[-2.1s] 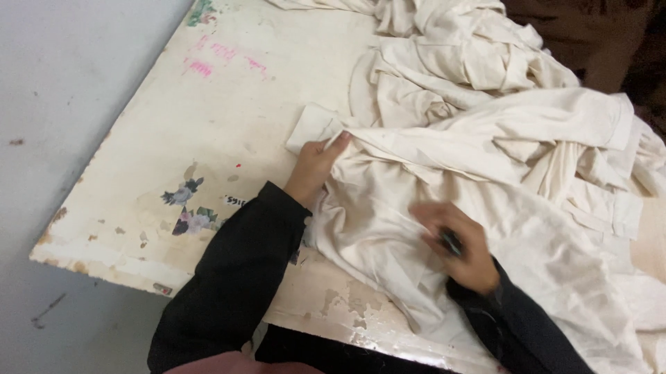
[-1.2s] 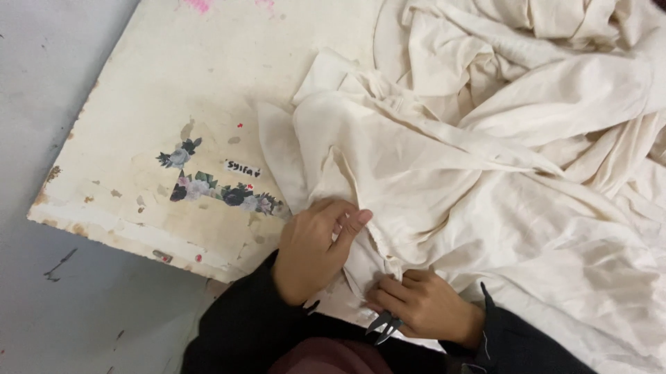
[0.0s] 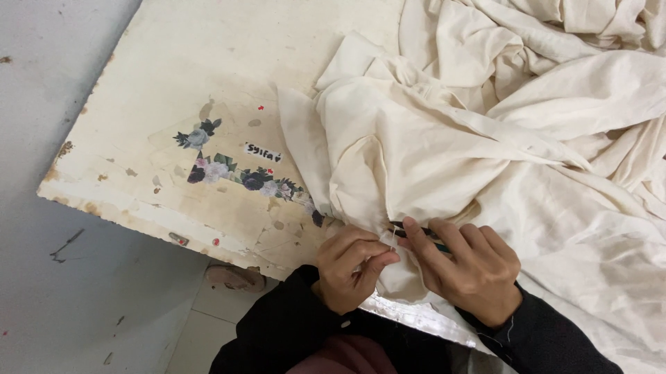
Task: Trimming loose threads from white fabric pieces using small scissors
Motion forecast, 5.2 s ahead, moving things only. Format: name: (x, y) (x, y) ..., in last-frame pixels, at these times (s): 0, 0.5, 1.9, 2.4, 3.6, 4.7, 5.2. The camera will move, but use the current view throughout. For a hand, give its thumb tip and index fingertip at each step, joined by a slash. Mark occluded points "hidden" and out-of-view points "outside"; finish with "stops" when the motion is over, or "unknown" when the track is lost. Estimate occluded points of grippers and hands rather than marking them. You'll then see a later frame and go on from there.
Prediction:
black thread snips: (421, 236) (542, 215) (489, 247) (457, 286) (466, 265) (605, 204) (581, 216)
white button-up shirt: (453, 192) (462, 196) (480, 204) (477, 205) (478, 206) (475, 220) (475, 232)
left hand: (398, 255)/(388, 253) (248, 271)/(262, 243) (391, 274)/(377, 285) (412, 262)/(417, 273) (423, 265)/(402, 285) (386, 233)/(384, 225) (436, 254)/(430, 259)
right hand: (405, 238)/(402, 217) (518, 208)/(540, 190) (458, 249)/(482, 226) (471, 249)/(443, 244) (454, 266)/(457, 261) (579, 185)/(568, 194) (551, 198)/(539, 215)

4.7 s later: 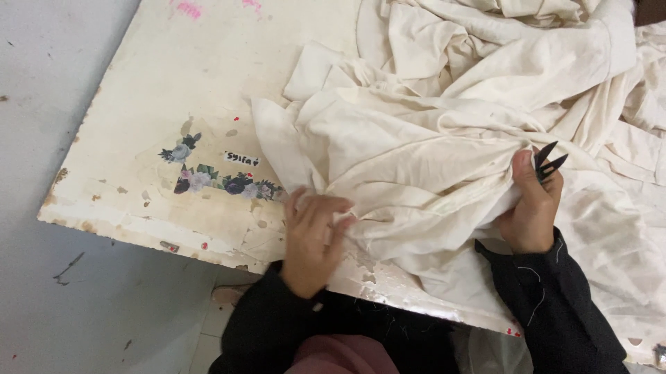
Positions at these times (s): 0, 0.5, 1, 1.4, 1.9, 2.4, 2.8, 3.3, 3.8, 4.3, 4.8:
black thread snips: (545, 164) (531, 180) (457, 244) (554, 269) (544, 231) (571, 265) (594, 295) (608, 276) (615, 248) (626, 199) outside
white button-up shirt: (437, 197) (440, 209) (438, 208) (446, 206) (422, 221) (494, 102) (435, 198) (434, 197) (462, 246) (486, 238) (542, 210)
left hand: (350, 215)/(351, 210) (392, 226)/(391, 234) (407, 251)/(429, 225) (370, 256)/(356, 265) (323, 210)/(311, 201) outside (249, 147)/(267, 148) (285, 178)/(268, 148) (358, 204)/(361, 184) (498, 171)/(530, 130) (467, 113)/(436, 106)
right hand: (520, 151)/(513, 161) (502, 168)/(494, 185) (422, 233)/(421, 216) (520, 260)/(498, 279) (508, 229)/(518, 203) outside (558, 287)/(553, 270) (576, 262)/(577, 253) (590, 281)/(597, 248) (556, 204)/(580, 130) outside

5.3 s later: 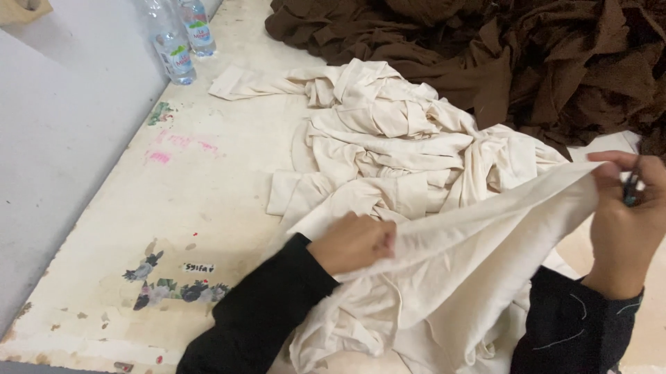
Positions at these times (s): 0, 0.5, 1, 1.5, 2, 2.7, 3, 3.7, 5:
black thread snips: (632, 185) (642, 177) (452, 231) (461, 240) (456, 242) (480, 201) (405, 275) (406, 309) (408, 276)
white button-up shirt: (437, 275) (443, 275) (410, 283) (402, 279) (397, 263) (406, 215) (387, 282) (389, 262) (382, 268)
left hand: (393, 251)/(387, 238) (388, 265)/(387, 245) (409, 251)/(398, 227) (383, 203)/(402, 226) (351, 202)/(355, 224) (335, 84)/(335, 110) (328, 209)/(323, 232) (372, 286)/(380, 277) (356, 279)/(343, 252)
right hand: (607, 170)/(593, 161) (621, 163)/(609, 157) (414, 238)/(409, 227) (422, 239)/(419, 244) (443, 211)/(445, 215) (475, 167)/(479, 174) (398, 253)/(400, 248) (393, 286)/(398, 278) (385, 297)/(390, 262)

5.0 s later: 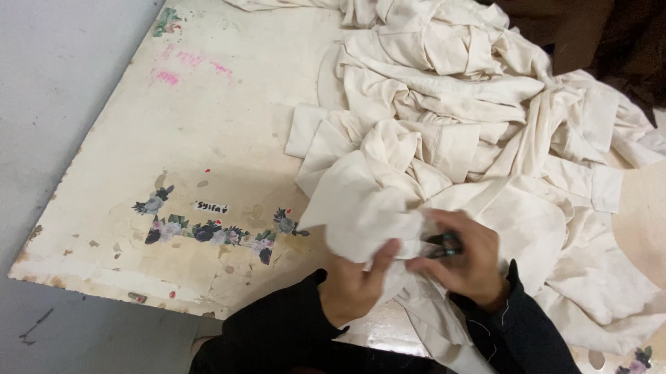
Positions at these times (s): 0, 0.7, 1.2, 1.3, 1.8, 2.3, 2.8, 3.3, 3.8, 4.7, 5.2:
black thread snips: (444, 245) (541, 227) (500, 204) (496, 204) (504, 224) (507, 227) (512, 187) (530, 235) (484, 182) (534, 182) (496, 201)
white button-up shirt: (416, 234) (439, 245) (452, 249) (449, 249) (448, 255) (434, 238) (438, 237) (433, 233) (430, 236) (435, 230) (426, 230)
left hand: (387, 245)/(372, 211) (446, 179)/(439, 195) (461, 167)/(463, 172) (458, 165)/(461, 170) (462, 169)/(460, 178) (439, 180)/(448, 182) (437, 155)/(431, 172) (442, 125)/(442, 135) (446, 164)/(435, 149) (430, 144)/(439, 130) (405, 127)/(416, 123)
right hand: (414, 265)/(424, 226) (498, 250)/(527, 203) (475, 213)/(492, 193) (473, 211)/(491, 192) (472, 234)/(506, 207) (502, 182)/(505, 184) (517, 148)/(505, 153) (456, 240)/(494, 209) (475, 180)/(479, 167) (498, 193)/(530, 166) (472, 207)/(493, 190)

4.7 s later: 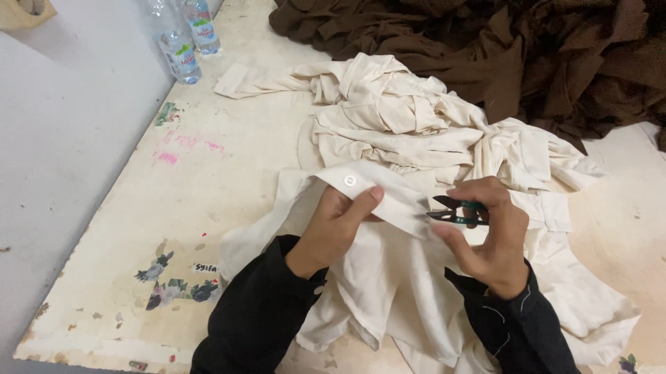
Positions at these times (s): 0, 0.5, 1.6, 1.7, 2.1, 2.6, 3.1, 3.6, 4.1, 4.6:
black thread snips: (458, 212) (433, 230) (455, 224) (459, 224) (436, 217) (444, 225) (467, 218) (447, 208) (418, 222) (466, 211)
left hand: (380, 192)/(388, 181) (361, 181)/(372, 177) (378, 178)/(387, 178) (389, 188)/(388, 182) (391, 193)/(384, 191) (388, 192)/(385, 186) (402, 196)/(405, 194) (397, 199)/(394, 196) (403, 200)/(398, 203) (370, 174)/(383, 163)
right hand: (434, 223)/(454, 201) (417, 236)/(428, 221) (423, 223)/(423, 210) (421, 222)/(423, 218) (420, 218)/(432, 202) (431, 221)/(436, 212) (428, 207)/(434, 211) (414, 216)/(438, 194) (412, 224)/(417, 216) (427, 211)/(438, 204)

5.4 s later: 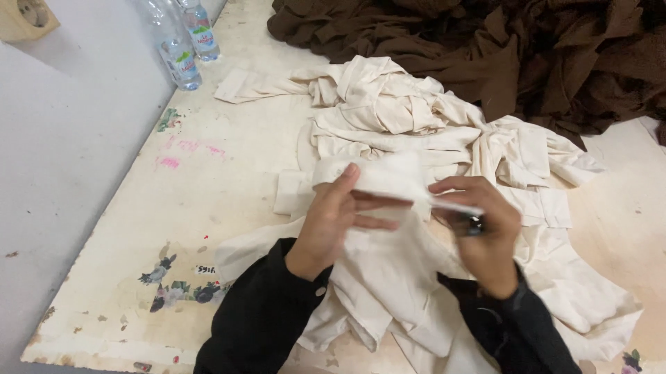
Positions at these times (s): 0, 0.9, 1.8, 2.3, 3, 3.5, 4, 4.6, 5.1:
black thread snips: (466, 220) (564, 174) (497, 197) (543, 199) (434, 241) (467, 220) (535, 187) (643, 173) (661, 177)
white button-up shirt: (395, 255) (419, 248) (407, 259) (407, 271) (395, 279) (402, 279) (408, 260) (405, 255) (405, 249)
left hand: (353, 165)/(394, 190) (385, 208)/(393, 212) (359, 172)/(385, 187) (410, 217)/(410, 217) (404, 204)/(389, 236) (415, 221)/(393, 246) (363, 221)/(344, 209) (280, 187)/(279, 191) (262, 191)/(256, 216)
right hand: (447, 203)/(442, 203) (524, 155)/(534, 178) (454, 208)/(459, 176) (499, 175)/(491, 202) (408, 236)/(419, 208) (423, 223)/(424, 196) (492, 178)/(493, 187) (594, 157)/(600, 164) (629, 154)/(628, 163)

